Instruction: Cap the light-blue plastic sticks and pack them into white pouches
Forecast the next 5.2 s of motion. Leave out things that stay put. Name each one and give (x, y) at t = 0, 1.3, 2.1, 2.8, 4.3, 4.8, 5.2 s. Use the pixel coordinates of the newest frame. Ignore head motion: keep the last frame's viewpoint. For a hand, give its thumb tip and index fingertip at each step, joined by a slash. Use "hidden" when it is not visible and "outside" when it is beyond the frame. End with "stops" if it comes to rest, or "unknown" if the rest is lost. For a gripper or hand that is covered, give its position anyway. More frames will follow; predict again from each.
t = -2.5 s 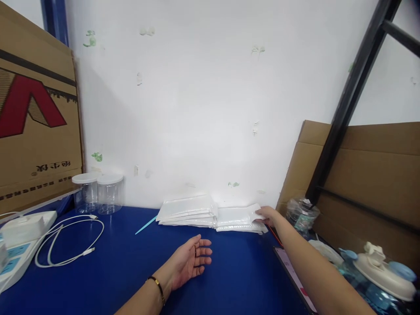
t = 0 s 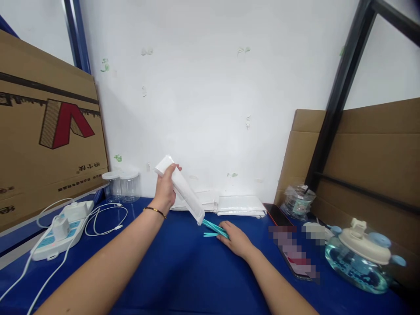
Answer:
white padded pouch: (182, 189) (145, 221) stops
left hand: (175, 165)/(177, 166) (213, 241)/(217, 220) (210, 224)/(214, 214) (197, 219)/(201, 216) (199, 220)/(201, 219) (206, 223)/(205, 229) (196, 216)/(196, 219)
right hand: (219, 236)/(218, 232) (232, 227)/(227, 223) (231, 219)/(229, 222) (233, 222)/(230, 223) (232, 229)/(230, 229) (230, 224)/(227, 226) (240, 220)/(239, 222)

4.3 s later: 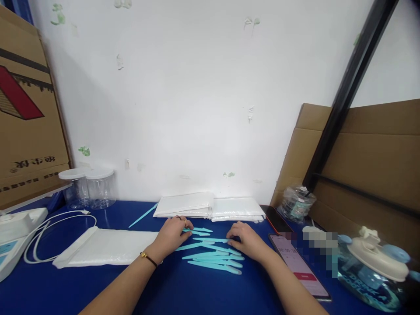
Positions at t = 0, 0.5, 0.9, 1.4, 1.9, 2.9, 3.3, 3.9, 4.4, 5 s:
left hand: (191, 232)/(193, 229) (199, 236)/(198, 242) (187, 226)/(187, 229) (205, 244)/(203, 248) (192, 228)/(192, 231) (194, 230)/(193, 230) (204, 256)/(203, 251) (190, 229)/(189, 230) (209, 250)/(208, 247) (192, 231)/(194, 226)
right hand: (231, 241)/(228, 242) (229, 236)/(225, 239) (240, 230)/(239, 232) (230, 243)/(231, 245) (234, 229)/(238, 231) (230, 232)/(229, 237) (223, 253)/(222, 252) (239, 235)/(238, 235) (231, 253)/(232, 253) (238, 252)/(237, 249)

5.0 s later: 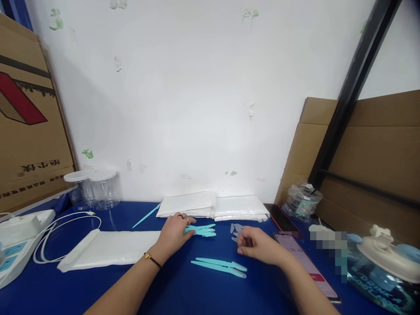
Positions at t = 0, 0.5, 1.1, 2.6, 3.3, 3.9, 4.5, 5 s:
light-blue plastic stick: (220, 269) (220, 269) (219, 268) (209, 237) (211, 247) (211, 269) stops
light-blue plastic stick: hidden hidden hidden hidden hidden (201, 243) (209, 250) (208, 250)
small clear plastic cap: hidden hidden hidden (234, 232) (224, 245) (232, 270) stops
small clear plastic cap: hidden hidden hidden hidden hidden hidden (235, 240) (225, 249)
left hand: (194, 231)/(196, 226) (209, 248)/(207, 251) (207, 253)/(207, 247) (202, 240)/(197, 245) (204, 250)/(201, 253) (194, 245)/(196, 242) (198, 247)/(199, 253) (199, 248)/(200, 253)
right hand: (241, 251)/(240, 249) (235, 250)/(236, 250) (238, 282)/(239, 272) (236, 233)/(233, 233) (226, 248)/(226, 248) (243, 238)/(242, 240) (243, 243)/(240, 241) (232, 251)/(230, 253)

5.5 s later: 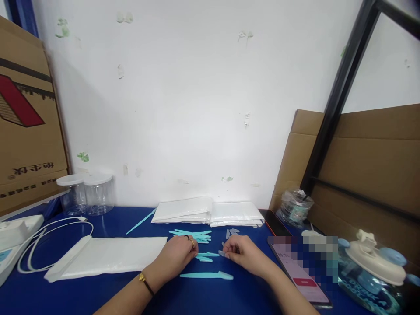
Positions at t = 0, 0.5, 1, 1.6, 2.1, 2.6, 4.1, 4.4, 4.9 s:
light-blue plastic stick: (204, 255) (206, 262) (201, 264) stops
light-blue plastic stick: hidden hidden hidden hidden hidden hidden (201, 241) (201, 262) (198, 263)
small clear plastic cap: (222, 253) (220, 263) (220, 268) stops
small clear plastic cap: hidden hidden (223, 246) (217, 251) (216, 256) stops
left hand: (194, 251)/(195, 257) (198, 257)/(199, 260) (190, 247)/(189, 253) (191, 247)/(189, 253) (196, 249)/(196, 252) (185, 238)/(185, 238) (195, 246)/(196, 247) (196, 257)/(199, 255) (187, 237)/(190, 238)
right hand: (227, 255)/(224, 257) (225, 260)/(222, 261) (229, 248)/(226, 251) (223, 250)/(219, 255) (223, 249)/(219, 253) (231, 234)/(223, 235) (215, 234)/(217, 235) (236, 227)/(237, 230) (234, 238)/(232, 240)

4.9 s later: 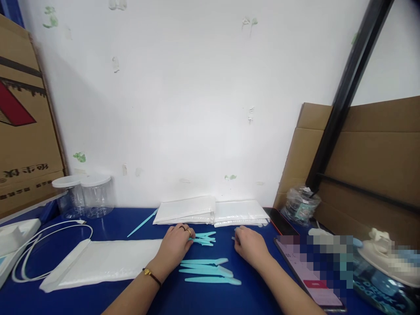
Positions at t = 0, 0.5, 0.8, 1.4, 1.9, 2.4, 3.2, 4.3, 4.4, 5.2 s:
light-blue plastic stick: hidden (201, 234) (205, 235) (209, 248) (203, 273) stops
small clear plastic cap: (234, 238) (226, 228) (222, 233) (218, 247) (224, 265) (224, 265) hidden hidden hidden hidden
small clear plastic cap: hidden hidden hidden hidden hidden (237, 245) (219, 249) hidden hidden hidden
left hand: (191, 239)/(194, 240) (198, 234)/(198, 241) (203, 238)/(200, 252) (207, 250)/(201, 262) (189, 243)/(191, 244) (191, 237)/(191, 243) (197, 245)/(198, 252) (199, 242)/(194, 249) stops
right hand: (240, 239)/(238, 241) (231, 230)/(227, 230) (230, 234)/(226, 234) (220, 248)/(217, 249) (250, 234)/(246, 236) (241, 247)/(241, 247) (222, 251)/(221, 252) (229, 252)/(226, 252) (228, 252)/(225, 252) (224, 253)/(223, 254)

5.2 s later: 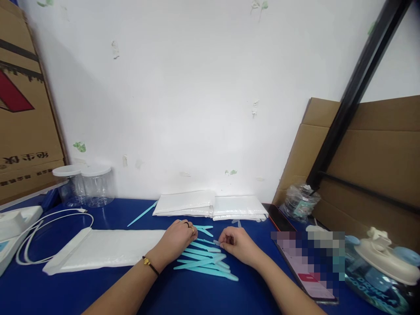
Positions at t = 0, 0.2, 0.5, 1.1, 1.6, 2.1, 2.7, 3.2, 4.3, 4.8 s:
light-blue plastic stick: hidden hidden hidden (201, 232) (203, 232) (205, 233) (202, 231) (204, 240) hidden hidden
small clear plastic cap: hidden hidden hidden (235, 226) (231, 227) (223, 231) (212, 230) (214, 241) hidden hidden
small clear plastic cap: hidden hidden hidden hidden hidden hidden hidden (231, 219) (222, 232) (218, 235)
left hand: (197, 234)/(192, 241) (196, 234)/(192, 242) (202, 240)/(198, 246) (188, 231)/(190, 232) (191, 229)/(191, 236) (192, 230)/(193, 237) (190, 228)/(191, 234) (193, 240)/(194, 242) (192, 232)/(194, 235) (193, 233)/(196, 235)
right hand: (222, 245)/(220, 246) (221, 245)/(220, 246) (218, 249)/(215, 250) (239, 228)/(241, 230) (231, 228)/(227, 224) (226, 234)/(222, 235) (228, 231)/(223, 230) (238, 226)/(232, 221) (228, 234)/(226, 236) (223, 237)/(222, 240)

